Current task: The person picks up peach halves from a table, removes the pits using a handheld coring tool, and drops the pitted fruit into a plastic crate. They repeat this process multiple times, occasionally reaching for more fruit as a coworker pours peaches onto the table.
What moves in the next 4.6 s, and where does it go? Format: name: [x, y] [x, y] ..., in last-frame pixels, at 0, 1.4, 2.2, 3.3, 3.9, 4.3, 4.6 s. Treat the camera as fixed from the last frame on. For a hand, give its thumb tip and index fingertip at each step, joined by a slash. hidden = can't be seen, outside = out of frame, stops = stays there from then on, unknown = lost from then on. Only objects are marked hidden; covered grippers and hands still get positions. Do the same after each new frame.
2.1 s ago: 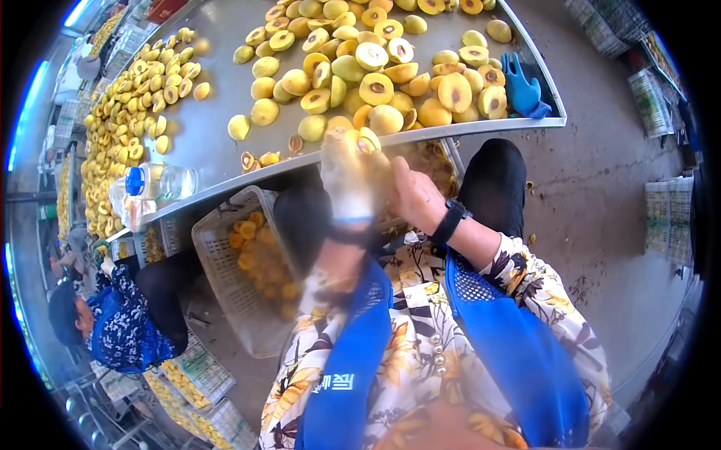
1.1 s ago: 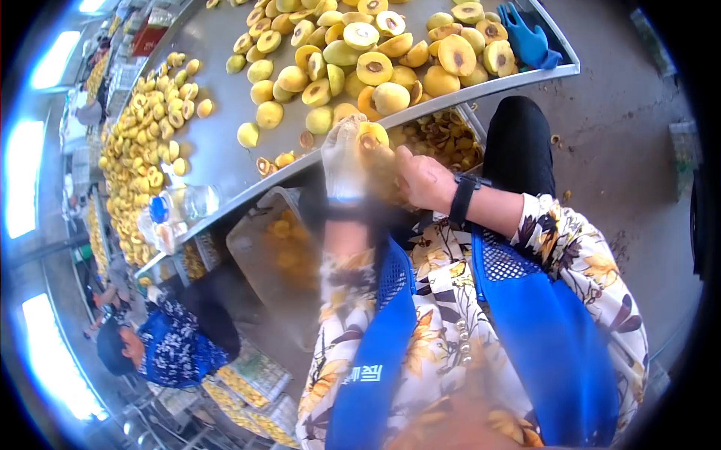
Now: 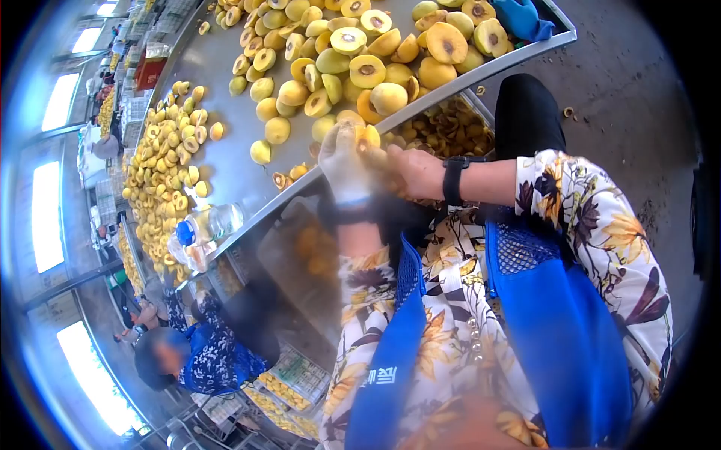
wooden-handled coring tool: [376, 159] [374, 174] [371, 161] [371, 171] [421, 159] stops
yellow peach half: [367, 137] [360, 147] [346, 145] [360, 146] hidden hidden hidden
yellow peach half: [323, 127] [323, 127] [323, 127] [323, 127] [323, 127] [311, 120] [300, 114]
left hand: [346, 125]/[351, 121] [328, 135]/[353, 129] [315, 148]/[329, 138] [330, 145]/[355, 137] [277, 227]/[270, 228] [329, 142]/[329, 121] [313, 128]/[305, 112]
right hand: [393, 179]/[374, 156] [383, 198]/[382, 188] [383, 182]/[390, 167] [384, 199]/[380, 197] [428, 181]/[432, 176] [431, 182]/[431, 174] [423, 177]/[428, 171]

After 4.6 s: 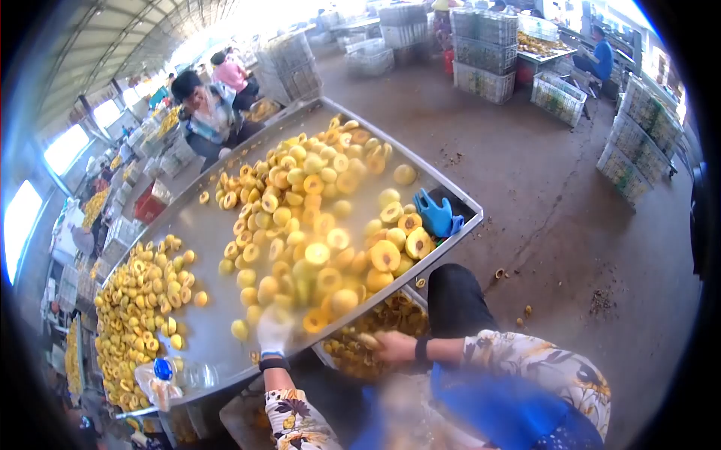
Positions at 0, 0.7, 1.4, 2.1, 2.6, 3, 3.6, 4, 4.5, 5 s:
wooden-handled coring tool: [366, 340] [341, 330] [341, 333] [345, 339] [365, 343] [371, 347] [373, 346] [338, 322] [350, 299] [352, 329]
yellow peach half: [282, 306] [320, 316] [328, 320] [340, 322] [262, 388] hidden hidden hidden hidden hidden
yellow peach half: [314, 321] [314, 321] [314, 321] [314, 321] [314, 321] [306, 319] [296, 317] [342, 328] [341, 317] [335, 319]
left hand: [291, 318]/[285, 305] [300, 312]/[314, 304] [299, 313]/[314, 303] [319, 304]/[333, 308] [251, 379]/[249, 376] [334, 311]/[324, 301] [305, 324]/[295, 311] [326, 316]/[333, 306] [313, 316]/[337, 304] [315, 316]/[327, 310]
right hand: [370, 353]/[374, 349] [355, 344]/[354, 329] [348, 345]/[339, 335] [351, 361]/[346, 357] [379, 360]/[376, 355] [382, 361]/[382, 353] [382, 357]/[384, 349] [353, 340]/[338, 310] [351, 316]/[353, 324] [362, 343]/[366, 334]

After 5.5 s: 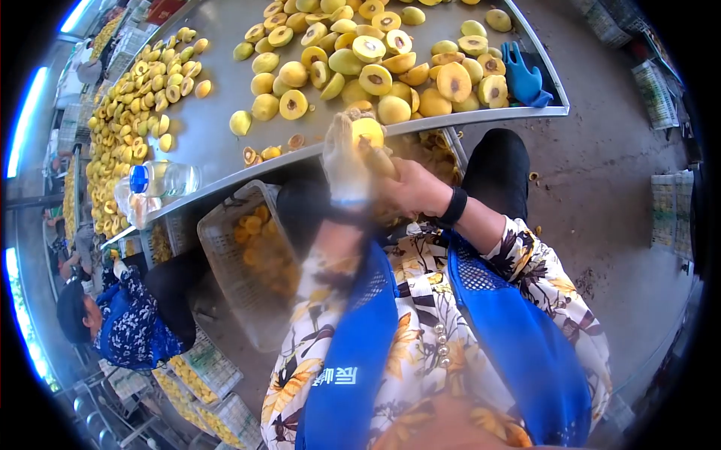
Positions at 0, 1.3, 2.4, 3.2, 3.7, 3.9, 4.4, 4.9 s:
wooden-handled coring tool: [379, 161] [398, 181] [387, 144] [392, 147] [380, 144] [372, 161] [374, 176] [380, 175]
yellow peach half: [293, 105] hidden [363, 137] [358, 157] [353, 140] [348, 142] [364, 156] [368, 145]
left hand: [338, 117]/[363, 116] [319, 108]/[307, 92] [342, 123]/[356, 114] [330, 115]/[371, 132] [330, 135]/[344, 124] [309, 131]/[337, 119] [342, 118]/[370, 133] [358, 127]/[361, 125]
right hand: [380, 182]/[380, 180] [403, 200]/[403, 188] [391, 162]/[404, 153] [386, 172]/[393, 153] [368, 158]/[374, 156] [370, 181]/[385, 173] [377, 195]/[386, 184] [376, 194]/[370, 186]

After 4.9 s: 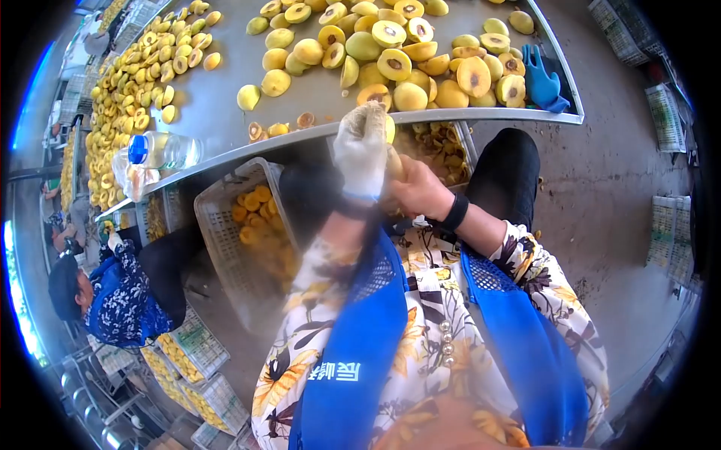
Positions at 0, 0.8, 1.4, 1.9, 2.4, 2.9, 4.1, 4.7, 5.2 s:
wooden-handled coring tool: [393, 162] [387, 170] [408, 161] [402, 162] [438, 115] [401, 132] [387, 162] stops
yellow peach half: [386, 129] [390, 146] [348, 137] hidden hidden hidden hidden hidden hidden
yellow peach half: [374, 97] [374, 97] [374, 97] [374, 97] [374, 92] [376, 151] [375, 142] [376, 140] [379, 137]
left hand: [377, 110]/[379, 108] [376, 112]/[392, 121] [312, 123]/[347, 120] [310, 120]/[291, 112] [391, 107]/[368, 86] [366, 140]/[376, 125] [365, 125]/[378, 123] [367, 123]/[365, 123] [361, 114]/[370, 117]
right hand: [388, 180]/[382, 172] [381, 201]/[381, 197] [400, 191]/[395, 183] [398, 184]/[399, 181] [421, 134]/[421, 122] [387, 144]/[387, 131] [392, 181]/[400, 169] [381, 189]/[378, 182] [384, 197]/[379, 194]

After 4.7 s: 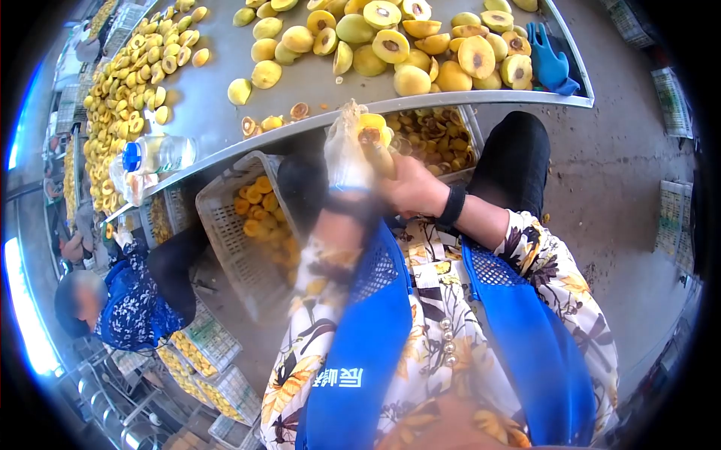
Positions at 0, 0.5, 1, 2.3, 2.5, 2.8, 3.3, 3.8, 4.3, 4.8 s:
wooden-handled coring tool: [380, 156] [381, 160] [403, 154] [412, 125] [406, 125] [381, 132] [383, 148] [375, 156] [376, 163] [377, 163]
yellow peach half: [342, 57] [342, 57] [342, 57] [373, 132] [384, 146] [357, 125] [367, 124] [366, 124] [372, 129] [377, 129]
left hand: [363, 113]/[361, 113] [354, 105]/[364, 107] [302, 87]/[280, 76] [339, 103]/[374, 108] [342, 100]/[388, 105] [329, 117]/[355, 106] [344, 115]/[353, 104] [336, 111]/[351, 105] [349, 105]/[364, 112] [349, 101]/[369, 109]
right hand: [380, 183]/[378, 176] [384, 195]/[378, 191] [408, 173]/[410, 156] [398, 145]/[410, 121] [394, 142]/[400, 111] [376, 154]/[388, 134] [392, 174]/[400, 157] [379, 178]/[381, 167] [377, 188]/[375, 178] [379, 194]/[373, 185]

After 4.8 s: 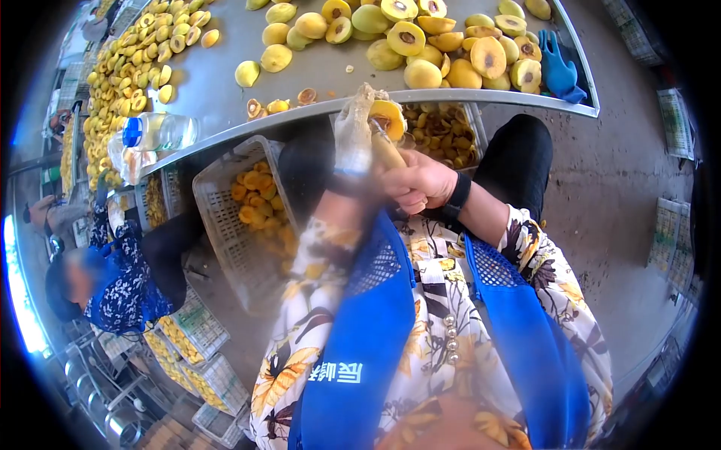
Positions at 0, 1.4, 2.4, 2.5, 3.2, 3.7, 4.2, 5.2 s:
wooden-handled coring tool: [386, 151] [422, 135] [393, 134] [394, 135] [386, 145] [388, 151] [394, 151] [429, 150]
yellow peach half: [276, 57] [285, 57] [375, 111] [377, 113] [382, 116] [390, 124] [360, 113] hidden
yellow peach half: [247, 73] [247, 73] [247, 73] [247, 73] [247, 73] [247, 73] [247, 73] [271, 66]
left hand: [362, 87]/[382, 98] [292, 42]/[290, 40] [337, 97]/[363, 91] [337, 97]/[363, 90] [357, 95]/[371, 95] [372, 94]/[386, 101] [332, 93]/[359, 93] [268, 57]/[265, 53]
right hand: [386, 182]/[381, 173] [418, 150]/[420, 134] [397, 154]/[411, 146] [398, 155]/[411, 147] [387, 169]/[386, 159] [385, 181]/[385, 178] [389, 180]/[384, 173] [425, 171]/[438, 161]

